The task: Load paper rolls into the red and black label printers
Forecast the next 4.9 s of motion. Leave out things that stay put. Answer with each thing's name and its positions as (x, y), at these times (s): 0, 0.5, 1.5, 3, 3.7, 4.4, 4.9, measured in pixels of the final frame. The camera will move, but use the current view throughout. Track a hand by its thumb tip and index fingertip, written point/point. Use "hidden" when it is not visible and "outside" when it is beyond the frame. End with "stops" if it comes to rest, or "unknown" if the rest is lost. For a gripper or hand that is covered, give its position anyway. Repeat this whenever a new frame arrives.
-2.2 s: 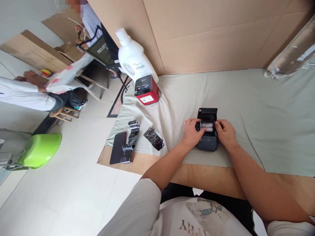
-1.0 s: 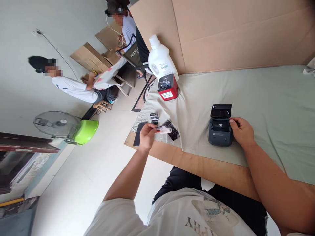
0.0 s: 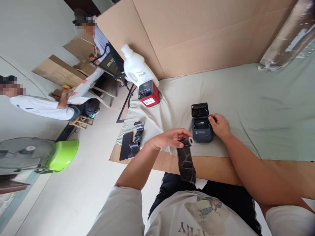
black label printer: (202, 127) (201, 127) (202, 130) (274, 82) stops
red label printer: (149, 94) (149, 94) (149, 94) (149, 94) (149, 94) (156, 95) (203, 115)
black marbled paper roll: (186, 146) (203, 126) hidden hidden hidden hidden hidden
left hand: (185, 143)/(190, 135) (202, 126)/(205, 121) (197, 122)/(195, 119) (205, 132)/(209, 132) (173, 114)/(171, 107) (161, 97)/(150, 91) (209, 126)/(198, 106)
right hand: (209, 116)/(207, 118) (208, 117)/(206, 118) (209, 116)/(206, 120) (280, 68)/(282, 78) (238, 124)/(235, 116) (238, 124)/(235, 116) (217, 111)/(217, 101)

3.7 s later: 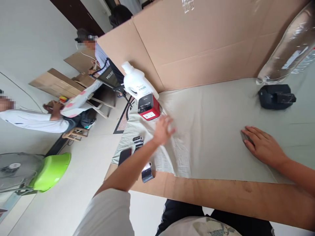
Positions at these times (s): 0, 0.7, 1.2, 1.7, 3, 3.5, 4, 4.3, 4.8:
red label printer: (149, 107) (157, 109) (208, 132) (214, 140) (211, 138) (214, 140) (213, 137) stops
black paper roll: hidden hidden hidden hidden (214, 140) (214, 143) (179, 153) (151, 150) (153, 151)
left hand: (176, 130)/(173, 121) (162, 112)/(151, 105) (217, 146)/(204, 124) (217, 163)/(206, 144) (197, 139)/(198, 130) (211, 139)/(210, 136) (177, 143)/(180, 135) (151, 144)/(153, 139) (143, 137)/(140, 137)
right hand: (245, 140)/(240, 131) (246, 140)/(241, 131) (225, 129)/(222, 117) (231, 129)/(222, 119) (232, 163)/(228, 140) (236, 147)/(230, 135) stops

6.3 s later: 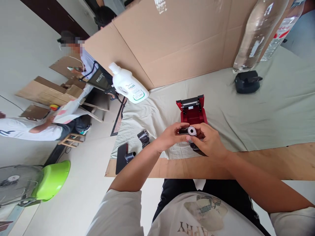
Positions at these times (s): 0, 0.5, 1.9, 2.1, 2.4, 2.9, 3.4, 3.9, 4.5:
red label printer: (194, 116) (194, 116) (193, 121) (192, 121) (193, 122) (194, 122) (171, 112) (140, 104) (139, 103)
black paper roll: (188, 131) (191, 121) hidden hidden hidden hidden hidden hidden hidden
left hand: (192, 136)/(192, 127) (189, 123)/(191, 118) (183, 128)/(188, 122) (184, 133)/(187, 124) (183, 132)/(186, 124) (185, 131)/(187, 124) (157, 116)/(162, 113) (127, 107)/(132, 107) (184, 123)/(185, 122)
right hand: (190, 136)/(190, 130) (197, 139)/(199, 121) (195, 137)/(195, 128) (192, 138)/(195, 120) (191, 139)/(197, 121) (212, 124)/(207, 116) (195, 138)/(191, 124) (192, 140)/(188, 130) (201, 128)/(200, 118)

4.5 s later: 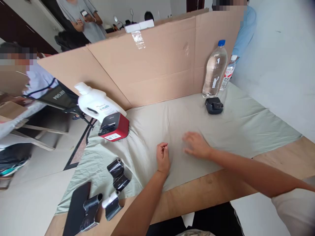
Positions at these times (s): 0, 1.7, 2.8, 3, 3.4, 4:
black label printer: (214, 106) (174, 150) stops
left hand: (166, 146)/(167, 144) (162, 144)/(164, 137) stops
right hand: (183, 150)/(181, 139) (171, 154)/(176, 132) (174, 152)/(176, 132) (175, 151)/(176, 132) (177, 152)/(177, 131) (177, 146)/(176, 133)

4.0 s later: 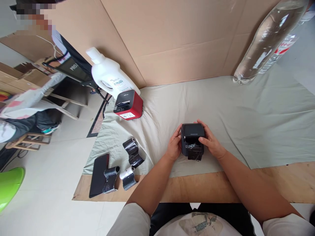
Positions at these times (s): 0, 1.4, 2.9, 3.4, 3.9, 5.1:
black label printer: (192, 139) (196, 145) (195, 145) (196, 144) (198, 146) (197, 148)
white paper roll with dark tail: (128, 176) (128, 176) (146, 187) (197, 143) (195, 142) hidden
black marbled paper roll: hidden (196, 139) hidden (140, 172) stops
left hand: (183, 134)/(183, 125) (194, 143)/(197, 140) (143, 186)/(150, 181) (195, 143)/(198, 141) (198, 148)/(192, 137) (186, 147)/(182, 137)
right hand: (199, 136)/(196, 121) (200, 127)/(199, 129) (201, 126)/(199, 124) (200, 126)/(198, 126) (203, 125)/(198, 124) (192, 138)/(192, 129)

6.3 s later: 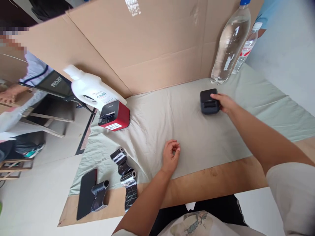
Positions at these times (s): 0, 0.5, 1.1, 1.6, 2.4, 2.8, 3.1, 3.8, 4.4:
black label printer: (209, 102) (227, 91) stops
red label printer: (114, 116) (114, 116) (111, 115) (121, 116) (180, 136) stops
left hand: (179, 147)/(178, 145) (180, 148)/(183, 146) (132, 123)/(118, 115) (126, 117)/(100, 115) (188, 154)/(169, 142) (166, 145)/(161, 137) (168, 145)/(164, 129) (169, 143)/(169, 130) (158, 132)/(162, 136)
right hand: (209, 96)/(209, 97) (227, 87)/(233, 84) (213, 128)/(210, 121) (211, 127)/(211, 121) unknown

